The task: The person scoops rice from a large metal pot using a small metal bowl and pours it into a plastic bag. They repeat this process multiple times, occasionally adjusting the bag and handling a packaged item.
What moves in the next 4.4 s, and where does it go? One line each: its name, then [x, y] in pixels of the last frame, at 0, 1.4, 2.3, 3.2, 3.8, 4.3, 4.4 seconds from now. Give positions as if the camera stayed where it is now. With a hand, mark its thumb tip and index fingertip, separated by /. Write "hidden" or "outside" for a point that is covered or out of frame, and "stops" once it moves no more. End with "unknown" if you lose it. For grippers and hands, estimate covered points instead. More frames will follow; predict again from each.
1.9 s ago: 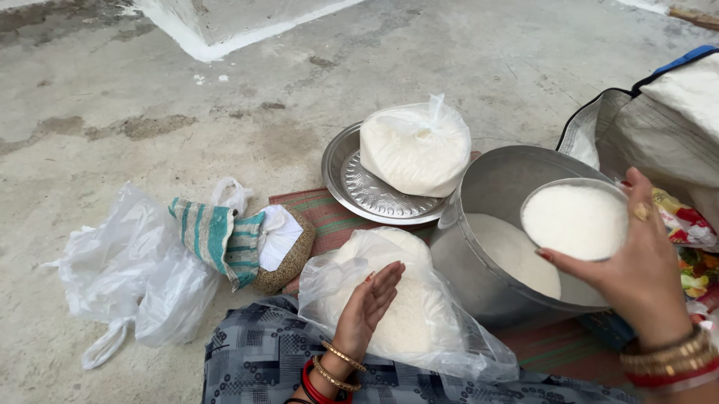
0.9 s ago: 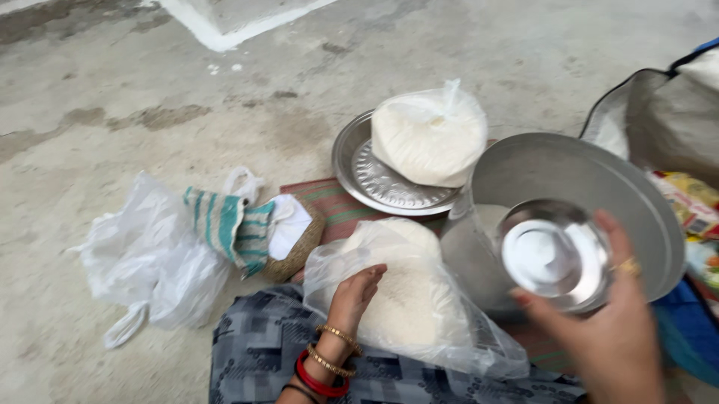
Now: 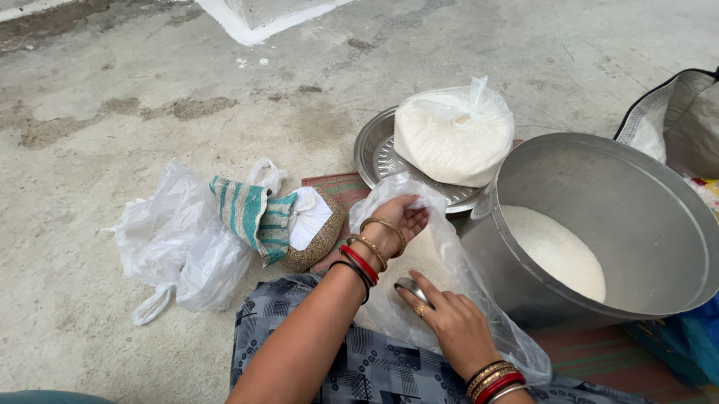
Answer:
small steel bowl: [415, 295] [436, 285] [434, 278] [468, 287] [661, 239] [621, 232] [620, 230]
left hand: [415, 195]/[419, 201] [391, 245]/[401, 219] [386, 247]/[399, 232] [395, 256]/[412, 251] [452, 295]/[472, 279] [463, 327]/[487, 284] [463, 323]/[482, 278]
right hand: [434, 313]/[403, 284] [454, 280]/[452, 274] [420, 316]/[464, 253] [460, 342]/[497, 236] [612, 266]/outside [581, 262]/[672, 191] [581, 264]/[651, 191]

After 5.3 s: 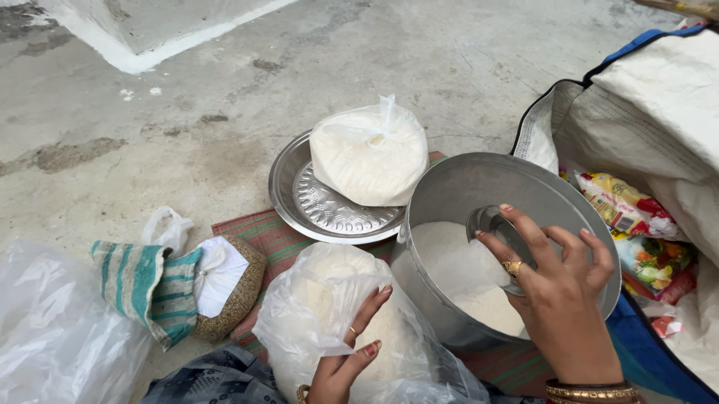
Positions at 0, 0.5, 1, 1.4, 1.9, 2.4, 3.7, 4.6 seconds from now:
small steel bowl: [503, 244] [496, 265] [486, 292] [353, 324] [359, 305] [359, 311] [362, 323] [531, 254]
open clear plastic bag of white grains: [343, 323] [342, 330] [341, 321] [331, 312] [316, 326] [323, 328] [328, 321] [347, 323]
left hand: [375, 351]/[385, 298] [339, 313]/[354, 305] [307, 293]/[322, 278] [308, 298]/[318, 283] [308, 297]/[321, 270] [309, 298]/[314, 259] [309, 297]/[314, 260] [365, 326]/[376, 308]
right hand: [502, 290]/[482, 237] [524, 262]/[476, 242] [457, 336]/[514, 262] [352, 371]/[339, 318] [384, 340]/[351, 307] [371, 316]/[361, 294] [386, 307]/[374, 306] [567, 273]/[551, 239]

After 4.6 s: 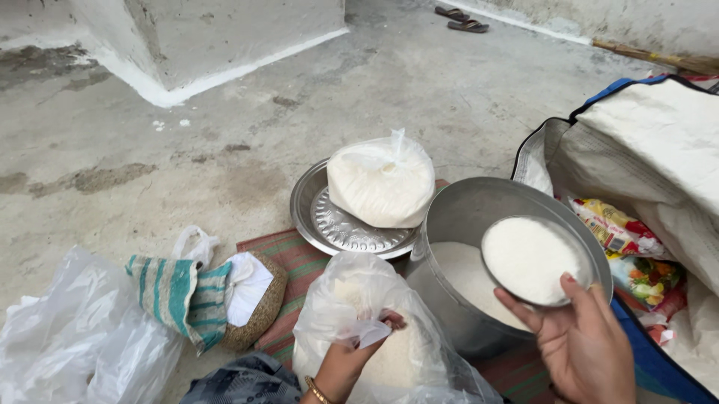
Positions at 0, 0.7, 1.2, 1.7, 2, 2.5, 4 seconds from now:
small steel bowl: [536, 260] [524, 243] [597, 256] [409, 318] [383, 362] [386, 346] [371, 342]
open clear plastic bag of white grains: [368, 331] [358, 326] [368, 332] [353, 323] [355, 326] [336, 316] [336, 316]
red and yellow sago packet: [616, 228] [616, 228] [616, 228] [616, 228] [616, 228] [616, 228] [659, 349]
left hand: [385, 333]/[395, 318] [366, 321]/[400, 310] [339, 309]/[372, 288] [304, 303]/[348, 275] [309, 306]/[333, 277] [381, 353]/[397, 352] [428, 365]/[515, 395]
right hand: [568, 277]/[553, 250] [553, 279]/[543, 234] [592, 283]/[619, 265] [436, 325]/[436, 299] [390, 357]/[392, 336] [656, 257]/[662, 253] outside

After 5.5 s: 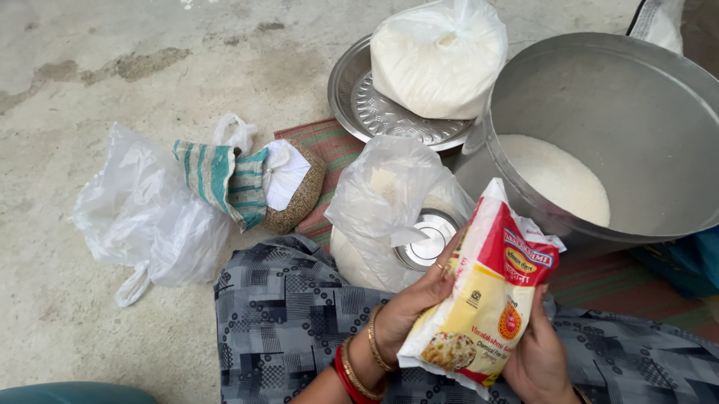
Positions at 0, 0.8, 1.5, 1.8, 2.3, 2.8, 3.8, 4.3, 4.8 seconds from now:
red and yellow sago packet: [481, 292] [460, 294] [482, 265] [440, 271] [426, 272] [431, 276] [471, 362] [473, 358] [476, 355]
left hand: [443, 274]/[466, 241] [421, 264]/[453, 259] [414, 270]/[437, 226] [371, 240]/[439, 233] [359, 234]/[430, 227] [365, 233]/[435, 229] [421, 258]/[472, 278] [416, 263]/[457, 273] [432, 256]/[488, 296]
right hand: [541, 291]/[503, 271] [551, 298]/[487, 276] [483, 323]/[524, 260] [411, 359]/[407, 318] [488, 322]/[482, 283] [508, 323]/[486, 294] [515, 300]/[491, 295] [528, 292]/[507, 292] [539, 294]/[525, 291]

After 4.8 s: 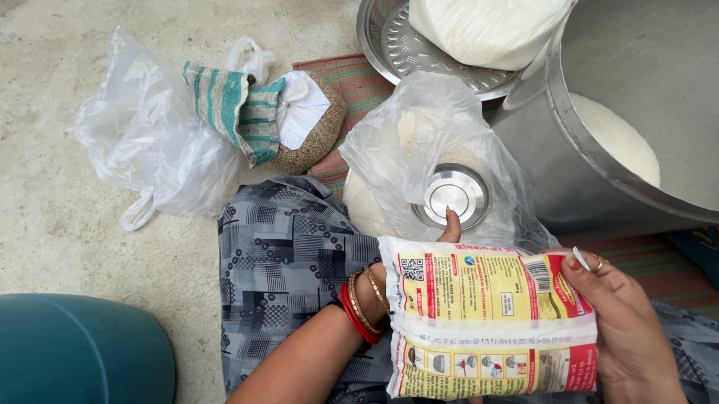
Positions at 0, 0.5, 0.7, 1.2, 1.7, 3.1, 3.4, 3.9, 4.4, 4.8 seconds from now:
red and yellow sago packet: [490, 319] [498, 315] [513, 289] [527, 284] [532, 281] [528, 264] [528, 265] [531, 269] [542, 271] [554, 276]
left hand: [456, 213]/[510, 261] [434, 211]/[493, 251] [424, 202]/[488, 246] [434, 208]/[486, 235] [482, 293]/[501, 254] [481, 274]/[489, 235] [481, 271]/[488, 235] [485, 270]/[487, 238] [487, 271]/[494, 236] [491, 274]/[502, 240]
right hand: [571, 264]/[555, 260] [587, 262]/[567, 258] [615, 257]/[593, 253] [627, 251]/[610, 246] [629, 247]/[611, 241] [698, 253]/[622, 229] [696, 253]/[622, 231] [708, 254]/[633, 228] outside/[648, 235] outside/[668, 241]

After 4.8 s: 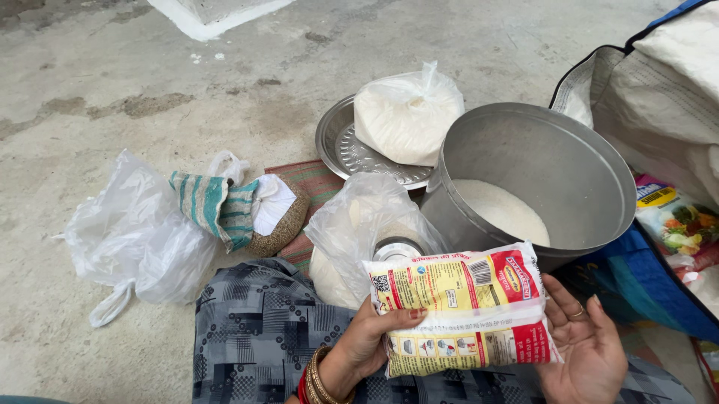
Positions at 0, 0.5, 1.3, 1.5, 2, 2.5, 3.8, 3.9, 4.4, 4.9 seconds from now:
small steel bowl: [397, 251] [397, 251] [397, 251] [397, 251] [397, 251] [397, 251] [391, 267] [391, 265] [384, 271] [382, 242]
open clear plastic bag of white grains: [368, 237] [368, 237] [368, 237] [368, 237] [368, 237] [368, 237] [373, 247] [373, 245] [375, 238] [383, 244]
red and yellow sago packet: [463, 311] [471, 299] [578, 354] [619, 376] outside outside hidden hidden hidden hidden
left hand: [416, 314]/[426, 288] [441, 328]/[442, 283] outside outside outside/[606, 373] outside [373, 231]/[380, 212] [367, 227]/[378, 205] [336, 214]/[367, 171] [344, 222]/[372, 176]
right hand: [598, 300]/[547, 279] [617, 327]/[566, 293] [654, 344]/[613, 324] [694, 365]/[643, 344] outside outside [396, 267]/[420, 272] [391, 266]/[414, 265] [391, 254]/[396, 241] [398, 241]/[389, 221]

